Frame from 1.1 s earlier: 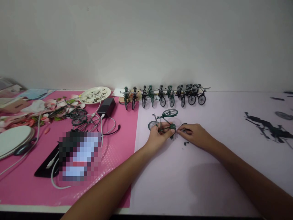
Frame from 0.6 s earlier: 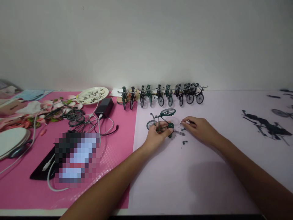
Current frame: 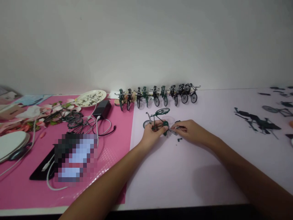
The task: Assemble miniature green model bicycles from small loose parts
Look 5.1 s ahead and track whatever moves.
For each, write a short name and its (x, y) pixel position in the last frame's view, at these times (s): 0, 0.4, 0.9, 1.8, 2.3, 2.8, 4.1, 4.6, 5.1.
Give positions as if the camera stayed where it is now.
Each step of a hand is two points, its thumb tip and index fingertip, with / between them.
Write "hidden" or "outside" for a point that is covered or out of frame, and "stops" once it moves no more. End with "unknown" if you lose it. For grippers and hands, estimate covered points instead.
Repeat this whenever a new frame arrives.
thin black screwdriver: (181, 127) (180, 129) (179, 130) (178, 127) (188, 121) (183, 126) (181, 126) (182, 125) (184, 123)
small green pedal crank: (179, 140) (179, 140) (179, 140) (179, 140) (179, 140) (174, 134) hidden hidden hidden
right hand: (174, 131)/(172, 132) (173, 132)/(171, 135) (170, 135)/(170, 134) (171, 130)/(170, 130) (179, 125)/(180, 125) (175, 133)/(176, 134) (173, 128)/(171, 128) (171, 128)/(172, 128) (173, 124)/(173, 125)

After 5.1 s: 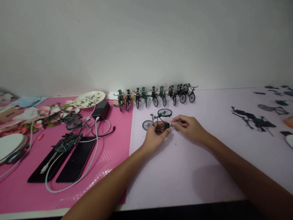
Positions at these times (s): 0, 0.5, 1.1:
thin black screwdriver: (182, 122) (178, 126) (175, 127)

